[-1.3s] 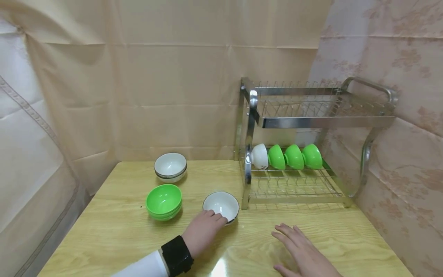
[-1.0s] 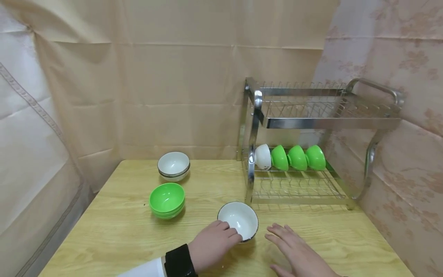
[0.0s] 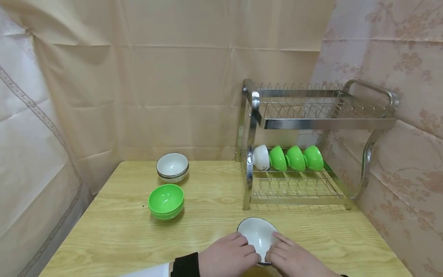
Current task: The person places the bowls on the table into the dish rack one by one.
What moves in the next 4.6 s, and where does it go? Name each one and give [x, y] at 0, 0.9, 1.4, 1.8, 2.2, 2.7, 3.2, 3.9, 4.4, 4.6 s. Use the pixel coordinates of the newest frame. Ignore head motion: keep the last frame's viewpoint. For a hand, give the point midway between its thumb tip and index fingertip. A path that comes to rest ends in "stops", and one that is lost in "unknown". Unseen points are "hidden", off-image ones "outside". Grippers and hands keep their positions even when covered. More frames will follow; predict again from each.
white bowl with colorful pattern: [258, 239] [273, 178] [258, 165] [252, 162] [250, 159] [251, 156] stops
left hand: [255, 262] [277, 258] [279, 254] [272, 252] [271, 252] [270, 251] [271, 252] [270, 252] [270, 253] [268, 249]
right hand: [269, 261] [277, 183] [260, 169] [255, 165] [256, 162] [257, 157] [256, 151] [256, 159] [256, 154] [256, 155]

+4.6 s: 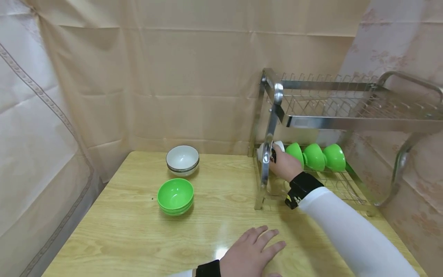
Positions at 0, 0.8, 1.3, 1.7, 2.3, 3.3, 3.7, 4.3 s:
green plastic bowl: [175, 194] [175, 194] [175, 194] [175, 194] [176, 194] [177, 192] [209, 201] [258, 239]
left hand: [283, 259] [260, 237] [246, 228] [199, 204] [181, 213] [185, 208] [211, 222] [252, 263]
right hand: [271, 152] [284, 217] [285, 227] [286, 230] [289, 233] [286, 236] [277, 242] [263, 265]

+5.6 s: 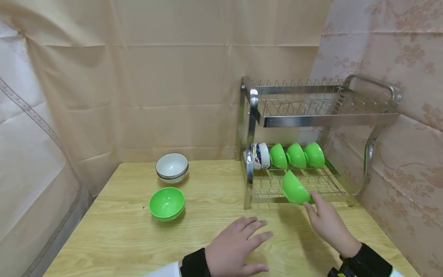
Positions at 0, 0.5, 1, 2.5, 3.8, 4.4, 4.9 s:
green plastic bowl: [296, 189] [328, 177] hidden [330, 177] stops
left hand: [271, 250] [283, 260] [285, 257] [266, 247] [197, 214] [174, 219] [175, 217]
right hand: [304, 200] [335, 183] unknown

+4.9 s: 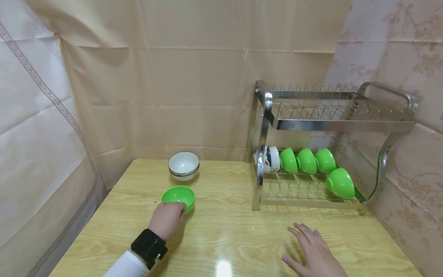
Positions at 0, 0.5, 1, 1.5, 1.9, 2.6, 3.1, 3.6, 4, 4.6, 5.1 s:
green plastic bowl: [179, 198] [186, 188] [235, 218] [257, 237] [261, 235] [287, 214] [321, 186] stops
left hand: [186, 213] [194, 206] [230, 240] [252, 263] [256, 262] [280, 241] [287, 247] [283, 247] [282, 246] [280, 246] [273, 240]
right hand: [285, 241] [283, 243] [272, 247] [266, 261] [267, 265] [292, 229] [329, 192] [329, 186] [327, 185] [328, 186] [331, 190]

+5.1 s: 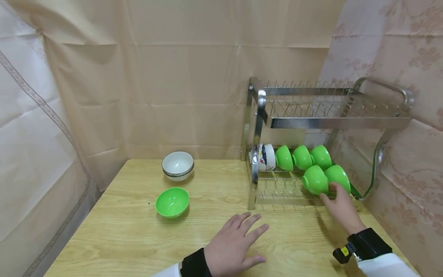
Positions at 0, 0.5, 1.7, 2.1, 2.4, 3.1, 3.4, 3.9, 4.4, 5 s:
green plastic bowl: [172, 202] [172, 202] [172, 202] [171, 201] [177, 202] [243, 238] [252, 245] [254, 241] [275, 207] [298, 181]
left hand: [268, 241] [258, 235] [187, 208] [181, 216] [185, 217] [238, 261] [247, 272] [249, 264] [260, 249] [264, 255]
right hand: [327, 188] [293, 215] [273, 244] [271, 243] [272, 243] [260, 263] [261, 271] [260, 270] [286, 221] [309, 184]

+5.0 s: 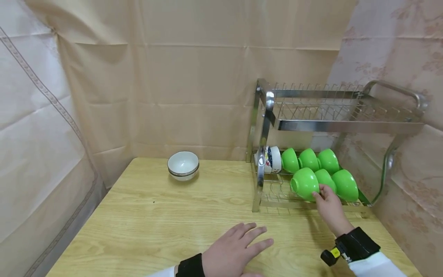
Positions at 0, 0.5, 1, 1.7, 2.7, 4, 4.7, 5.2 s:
right hand: [315, 188] [312, 187] [309, 186] [308, 188] [287, 226] [280, 255] stops

